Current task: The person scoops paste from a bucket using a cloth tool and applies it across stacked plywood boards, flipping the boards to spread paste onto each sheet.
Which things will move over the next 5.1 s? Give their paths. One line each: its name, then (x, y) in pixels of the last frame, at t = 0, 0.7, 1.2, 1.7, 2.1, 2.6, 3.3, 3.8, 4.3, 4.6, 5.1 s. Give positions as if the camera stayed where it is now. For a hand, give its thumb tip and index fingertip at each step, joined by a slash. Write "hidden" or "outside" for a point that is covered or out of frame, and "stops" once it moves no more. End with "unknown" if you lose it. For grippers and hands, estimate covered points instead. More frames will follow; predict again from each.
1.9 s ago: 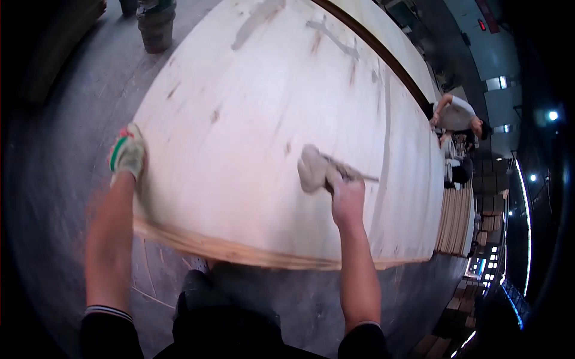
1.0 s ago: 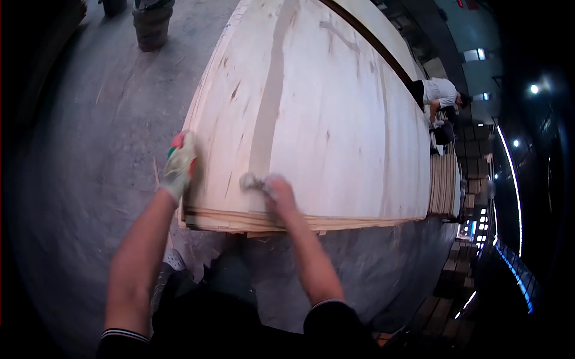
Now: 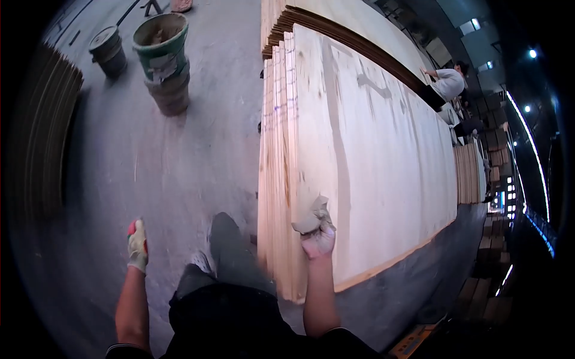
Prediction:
paste-covered scraper tool: (312, 216) outside outside outside outside outside (320, 15) (336, 43) (334, 58) (331, 45) (327, 29)
left hand: (137, 222)/(140, 220) outside/(219, 1) outside outside outside outside (337, 20)/(338, 22) (351, 47)/(354, 46) (352, 48)/(355, 48) (352, 46)/(354, 46) (352, 40)/(355, 42)
right hand: (325, 215)/(321, 207) outside outside outside outside outside (320, 15)/(321, 16) (336, 42)/(336, 44) (335, 57)/(334, 59) (329, 43)/(330, 44) (327, 28)/(326, 30)

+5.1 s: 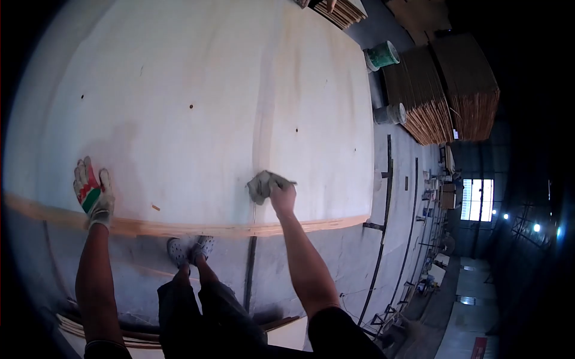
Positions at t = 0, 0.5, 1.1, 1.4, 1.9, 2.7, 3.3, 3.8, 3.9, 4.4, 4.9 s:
paste-covered scraper tool: (266, 185) (185, 243) hidden hidden hidden hidden hidden hidden hidden hidden hidden
left hand: (104, 168)/(90, 155) (87, 181)/(73, 168) unknown
right hand: (274, 183)/(273, 178) (192, 245)/(192, 235) unknown

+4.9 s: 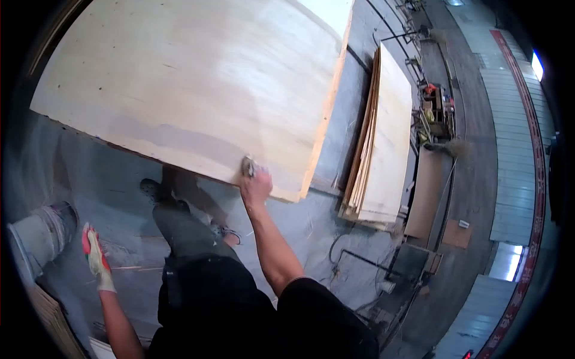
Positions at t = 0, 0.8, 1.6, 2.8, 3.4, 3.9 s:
paste-covered scraper tool: (249, 167) hidden hidden (73, 51) (57, 57) (26, 120)

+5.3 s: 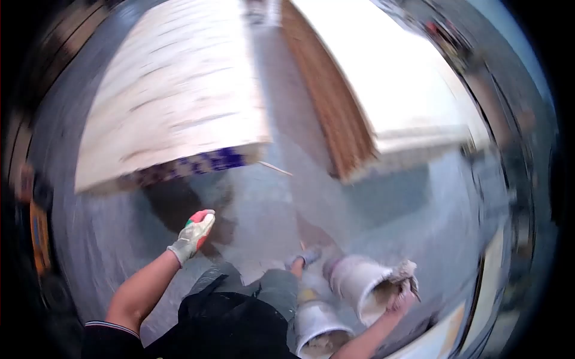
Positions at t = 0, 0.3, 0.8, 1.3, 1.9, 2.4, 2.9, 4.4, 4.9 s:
paste-covered scraper tool: (405, 276) hidden (86, 20) (45, 69) hidden hidden outside hidden hidden
left hand: (211, 219)/(213, 216) (40, 109)/(46, 112) (33, 247)/(40, 246) unknown

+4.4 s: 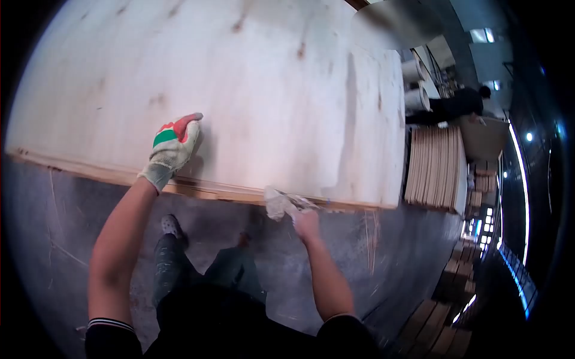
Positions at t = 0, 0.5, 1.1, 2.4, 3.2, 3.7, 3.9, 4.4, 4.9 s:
paste-covered scraper tool: (286, 204) (212, 62) outside (35, 159) hidden hidden hidden hidden hidden
left hand: (195, 125)/(196, 115) (51, 95)/(41, 98) (52, 95)/(43, 94) unknown
right hand: (285, 207)/(284, 201) (214, 58)/(214, 60) outside (34, 157)/(38, 152) unknown

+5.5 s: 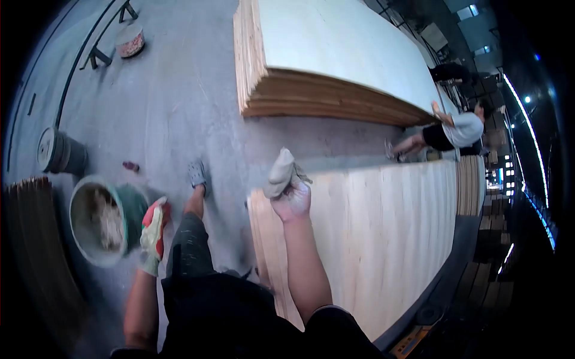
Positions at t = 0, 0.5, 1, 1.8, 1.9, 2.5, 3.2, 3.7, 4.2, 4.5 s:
paste-covered scraper tool: (285, 173) (258, 137) (239, 52) (251, 37) (255, 37) (269, 21) (323, 72) (319, 73) (314, 47) (320, 43)
left hand: (157, 209)/(163, 201) (207, 130)/(207, 128) (174, 102)/(175, 108) (218, 4)/(216, 7) (220, 7)/(219, 9) (303, 9)/(302, 10) (340, 63)/(344, 62) (341, 66)/(346, 65) (348, 60)/(352, 62) (351, 61)/(355, 63)
right hand: (294, 172)/(287, 157) (260, 136)/(258, 132) (241, 50)/(238, 48) (251, 36)/(251, 38) (255, 37)/(255, 38) (269, 20)/(269, 22) (322, 71)/(323, 73) (317, 71)/(317, 72) (314, 47)/(313, 49) (319, 40)/(319, 43)

